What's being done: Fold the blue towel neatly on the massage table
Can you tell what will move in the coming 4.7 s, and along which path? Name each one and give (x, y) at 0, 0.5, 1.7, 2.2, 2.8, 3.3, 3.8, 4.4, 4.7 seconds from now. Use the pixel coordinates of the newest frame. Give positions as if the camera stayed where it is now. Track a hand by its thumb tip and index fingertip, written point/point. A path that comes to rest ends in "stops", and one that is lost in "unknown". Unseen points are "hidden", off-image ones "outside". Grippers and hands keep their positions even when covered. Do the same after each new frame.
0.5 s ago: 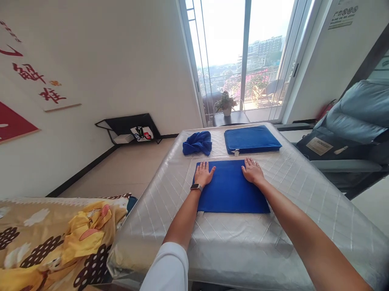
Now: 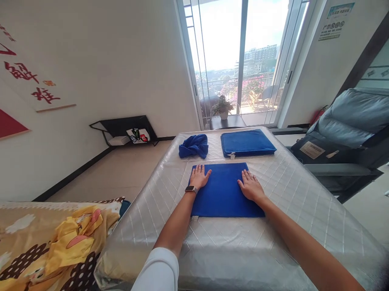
left hand: (210, 169)/(202, 165) (247, 180)/(244, 172) (233, 186)/(227, 176) (215, 199)/(210, 187) (210, 202)/(203, 189) (245, 213)/(240, 196) (202, 213)/(195, 197) (216, 207)/(208, 193) (251, 190)/(245, 178)
right hand: (239, 180)/(242, 172) (241, 183)/(242, 172) (242, 195)/(245, 183) (241, 195)/(245, 183) (248, 213)/(249, 197) (246, 216)/(248, 200) (245, 216)/(249, 200) (240, 189)/(244, 179) (243, 191)/(243, 180)

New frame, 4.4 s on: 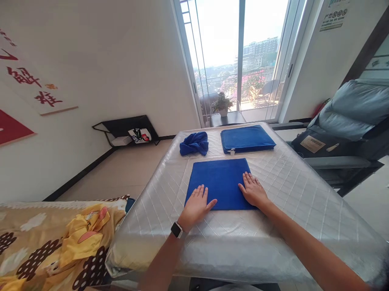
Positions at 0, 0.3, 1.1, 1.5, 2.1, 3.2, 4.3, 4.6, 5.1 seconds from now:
left hand: (216, 201)/(209, 188) (250, 184)/(244, 174) (204, 182)/(198, 174) (204, 182)/(198, 174) (242, 172)/(238, 165) (207, 165)/(202, 161) (223, 165)/(219, 160) (207, 166)/(200, 162) (208, 166)/(201, 162)
right hand: (239, 184)/(243, 175) (243, 186)/(243, 175) (240, 179)/(243, 170) (236, 166)/(240, 159) stops

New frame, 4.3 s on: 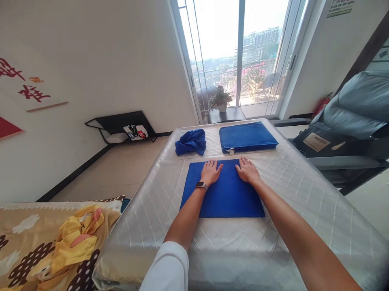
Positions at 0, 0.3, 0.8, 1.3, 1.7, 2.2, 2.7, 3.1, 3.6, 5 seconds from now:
left hand: (222, 166)/(217, 161) (204, 168)/(197, 163) (205, 168)/(198, 162) (245, 167)/(240, 160) (225, 167)/(220, 161) (205, 168)/(198, 163) (218, 166)/(210, 159) (238, 173)/(231, 166) (207, 176)/(199, 170) (209, 192)/(202, 181)
right hand: (236, 166)/(240, 159) (236, 166)/(240, 158) (235, 168)/(239, 160) (237, 171)/(238, 161) (235, 168)/(239, 160) (236, 168)/(239, 160) (236, 172)/(240, 164) (237, 173)/(240, 164) (237, 172)/(241, 163) (239, 182)/(243, 172)

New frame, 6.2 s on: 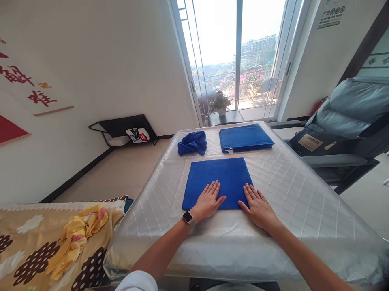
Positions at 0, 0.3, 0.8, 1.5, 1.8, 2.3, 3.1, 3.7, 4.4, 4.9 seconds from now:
left hand: (224, 198)/(220, 185) (199, 206)/(194, 191) (199, 206)/(193, 192) (241, 185)/(235, 174) (209, 183)/(203, 175) (205, 184)/(197, 175) (244, 173)/(238, 164) (204, 170)/(196, 165) (219, 165)/(212, 160) (215, 165)/(210, 160)

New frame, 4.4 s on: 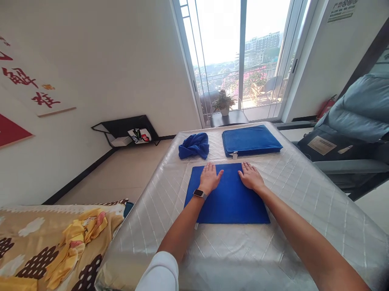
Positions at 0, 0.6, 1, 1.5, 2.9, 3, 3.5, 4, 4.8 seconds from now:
left hand: (223, 170)/(215, 164) (219, 170)/(213, 164) (206, 170)/(200, 165) (220, 168)/(212, 161) (205, 181)/(197, 173) (212, 181)/(204, 173) (240, 195)/(235, 182) (202, 207)/(196, 193) (237, 227)/(235, 206)
right hand: (240, 171)/(242, 163) (239, 171)/(242, 163) (241, 171)/(243, 163) (239, 180)/(243, 170) (244, 197)/(248, 184) (244, 196)/(247, 184) (244, 197)/(247, 184) (246, 201)/(247, 187) (249, 228)/(251, 208)

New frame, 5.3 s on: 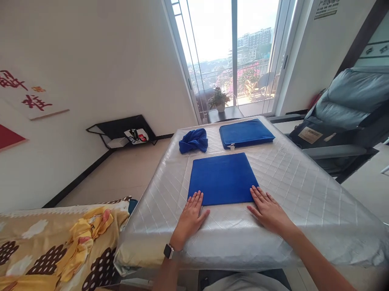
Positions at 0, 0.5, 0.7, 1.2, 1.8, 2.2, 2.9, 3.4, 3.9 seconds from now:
left hand: (209, 210)/(204, 193) (216, 207)/(220, 203) (248, 194)/(248, 183) (215, 191)/(206, 180) (208, 195)/(197, 184) (228, 176)/(220, 168) (206, 169)/(198, 165) (205, 171)/(196, 166) (204, 168)/(193, 163)
right hand: (248, 206)/(249, 189) (241, 187)/(245, 176) (244, 189)/(245, 177) (242, 188)/(245, 176) (238, 173)/(242, 165) (238, 170)/(242, 162) (238, 170)/(242, 162) (236, 161)/(239, 154) (235, 161)/(239, 154)

